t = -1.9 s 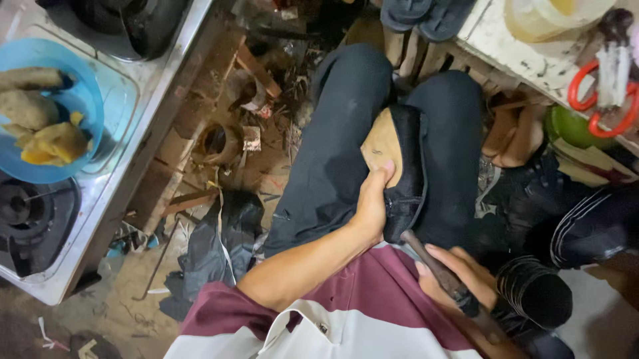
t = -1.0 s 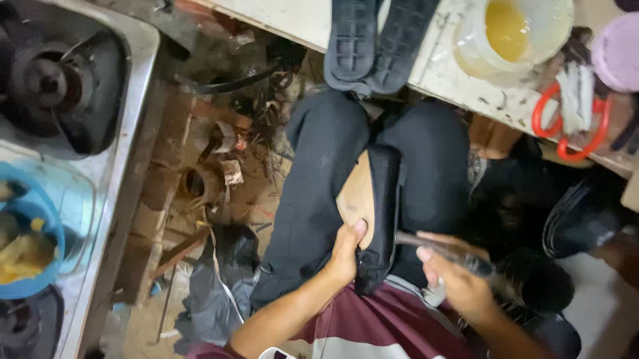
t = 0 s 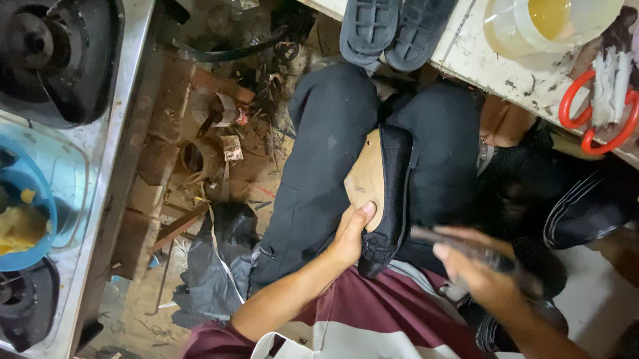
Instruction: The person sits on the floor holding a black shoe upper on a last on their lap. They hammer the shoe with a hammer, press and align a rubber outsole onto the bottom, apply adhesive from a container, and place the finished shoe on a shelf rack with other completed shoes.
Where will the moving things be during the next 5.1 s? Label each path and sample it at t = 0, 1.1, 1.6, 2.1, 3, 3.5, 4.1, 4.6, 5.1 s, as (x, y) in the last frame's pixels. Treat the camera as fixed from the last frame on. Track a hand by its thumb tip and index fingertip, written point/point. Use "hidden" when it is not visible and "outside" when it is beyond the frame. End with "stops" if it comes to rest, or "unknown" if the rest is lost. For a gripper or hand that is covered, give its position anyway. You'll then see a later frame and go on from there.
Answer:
black shoe with rubber sole on a wooden last: (380, 197) (386, 219) (391, 203) (389, 212) (394, 204) (405, 270) (409, 312) (375, 208) (380, 200)
hammer with white wrapped handle: (484, 261) (504, 240) (485, 215) (519, 215) (526, 162) (545, 303) (474, 349) (442, 328) (461, 250)
left hand: (368, 206)/(383, 191) (399, 171)/(404, 145) (414, 167)/(409, 142) (407, 181)/(408, 152) (415, 188)/(418, 149) (394, 305)/(416, 252) (394, 338)/(415, 300) (366, 228)/(379, 212) (379, 229)/(383, 209)
right hand: (438, 252)/(435, 236) (465, 226)/(462, 206) (437, 202)/(440, 181) (455, 202)/(454, 177) (464, 168)/(451, 156) (474, 288)/(472, 256) (422, 344)/(450, 285) (401, 308)/(403, 271) (417, 248)/(412, 230)

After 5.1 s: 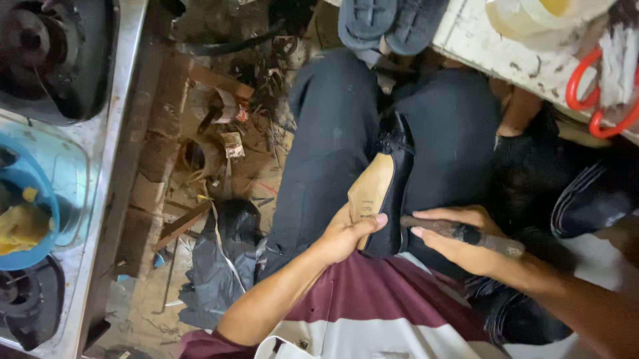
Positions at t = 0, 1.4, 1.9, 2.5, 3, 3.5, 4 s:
black shoe with rubber sole on a wooden last: (383, 189) (379, 184) (379, 182) (381, 181) (377, 182) (403, 190) (400, 133)
hammer with white wrapped handle: (466, 235) (463, 266) (454, 277) (479, 249) (459, 282) (472, 264) (497, 209)
left hand: (382, 218)/(386, 199) (380, 211)/(382, 190) (378, 210)/(385, 191) (379, 208)/(384, 185) (377, 206)/(384, 187) (353, 223)/(358, 160) (351, 135)/(336, 107)
right hand: (421, 235)/(416, 218) (418, 252)/(417, 228) (417, 263)/(413, 237) (427, 242)/(424, 218) (419, 267)/(420, 243) (437, 250)/(435, 233) (460, 223)/(465, 203)

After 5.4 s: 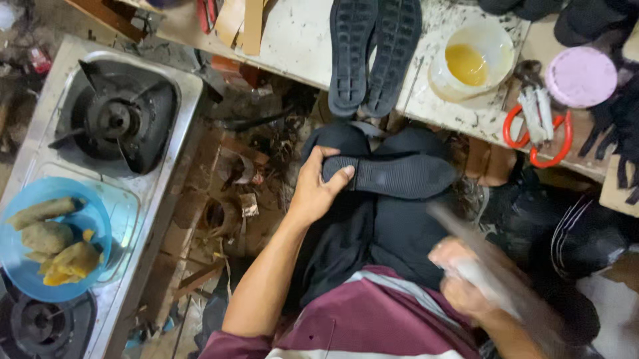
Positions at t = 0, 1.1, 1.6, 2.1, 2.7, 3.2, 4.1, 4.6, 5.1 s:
black shoe with rubber sole on a wooden last: (389, 177) (400, 175) (397, 174) (399, 179) (393, 178) (388, 172) (395, 162) (373, 225) (381, 224)
hammer with white wrapped handle: (484, 274) (572, 326) (464, 218) (579, 242) (433, 207) (567, 306) (527, 302) (477, 231) (456, 229)
left hand: (350, 169)/(337, 155) (374, 173)/(384, 145) (377, 173)/(383, 146) (374, 178)/(382, 150) (368, 179)/(381, 144) (354, 198)/(338, 151) (363, 185)/(346, 142) (374, 194)/(373, 171) (390, 173)/(392, 173)
right hand: (425, 247)/(431, 237) (493, 292)/(476, 269) (443, 236)/(457, 230) (517, 242)/(514, 221) (423, 226)/(430, 209) (499, 288)/(498, 252) (497, 285)/(456, 259) (458, 220)/(462, 187) (428, 216)/(421, 205)

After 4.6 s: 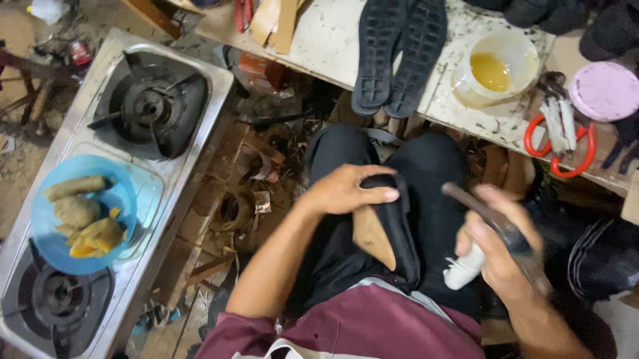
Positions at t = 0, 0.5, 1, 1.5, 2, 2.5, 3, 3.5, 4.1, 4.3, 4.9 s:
black shoe with rubber sole on a wooden last: (387, 229) (394, 229) (398, 233) (399, 221) (397, 224) (397, 250) (409, 295) (379, 255) (380, 220) (368, 199) (380, 203)
hammer with white wrapped handle: (494, 239) (472, 249) (479, 240) (483, 224) (568, 156) (575, 134) (586, 156) stops
left hand: (390, 197)/(389, 176) (407, 180)/(408, 180) (411, 182)/(414, 183) (415, 176)/(415, 177) (393, 181)/(408, 167) (391, 275)/(408, 207) (417, 335)/(421, 270) (349, 249)/(359, 205) (375, 262)/(387, 216) (360, 234)/(385, 219) (376, 245)/(386, 212)
right hand: (474, 229)/(479, 196) (443, 225)/(435, 214) (460, 218)/(445, 206) (453, 202)/(441, 195) (558, 153)/(579, 120) (567, 147)/(586, 126) (425, 317)/(425, 263) (419, 301)/(425, 243) (467, 219)/(452, 199) (410, 244)/(403, 225) (413, 245)/(409, 229)

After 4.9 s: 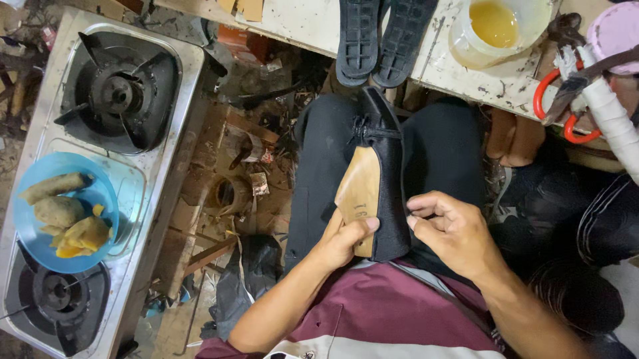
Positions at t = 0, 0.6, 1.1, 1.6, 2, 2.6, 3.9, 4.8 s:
black shoe with rubber sole on a wooden last: (374, 179) (369, 184) (369, 192) (392, 207) (408, 252) (403, 230) outside outside
left hand: (371, 225)/(381, 189) (361, 224)/(384, 200) (356, 225)/(391, 208) (365, 245)/(354, 180) (356, 259)/(360, 232) (348, 244)/(370, 221) unknown
right hand: (411, 222)/(407, 205) (412, 240)/(408, 215) (409, 245)/(403, 223) (439, 244)/(456, 192) (458, 284)/(474, 239) (469, 234)/(464, 201) (396, 183)/(400, 163) unknown

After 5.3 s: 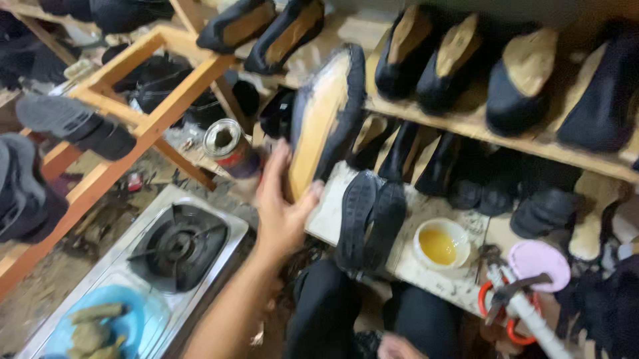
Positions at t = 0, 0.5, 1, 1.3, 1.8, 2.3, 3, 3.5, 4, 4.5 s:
black soleless shoe upper on a last with tan underside: (324, 122) outside outside outside outside outside outside outside (387, 351) outside
left hand: (318, 192)/(283, 152) (331, 332)/(352, 320) (359, 356)/(373, 357) (357, 353)/(361, 347) (345, 319)/(363, 327) (294, 318)/(324, 315) outside/(377, 341) outside/(377, 343) outside/(319, 323) (290, 337)/(283, 306)
right hand: (385, 333)/(392, 308) outside/(371, 352) outside outside outside outside outside outside/(377, 357) outside/(452, 325) (393, 322)/(389, 304)

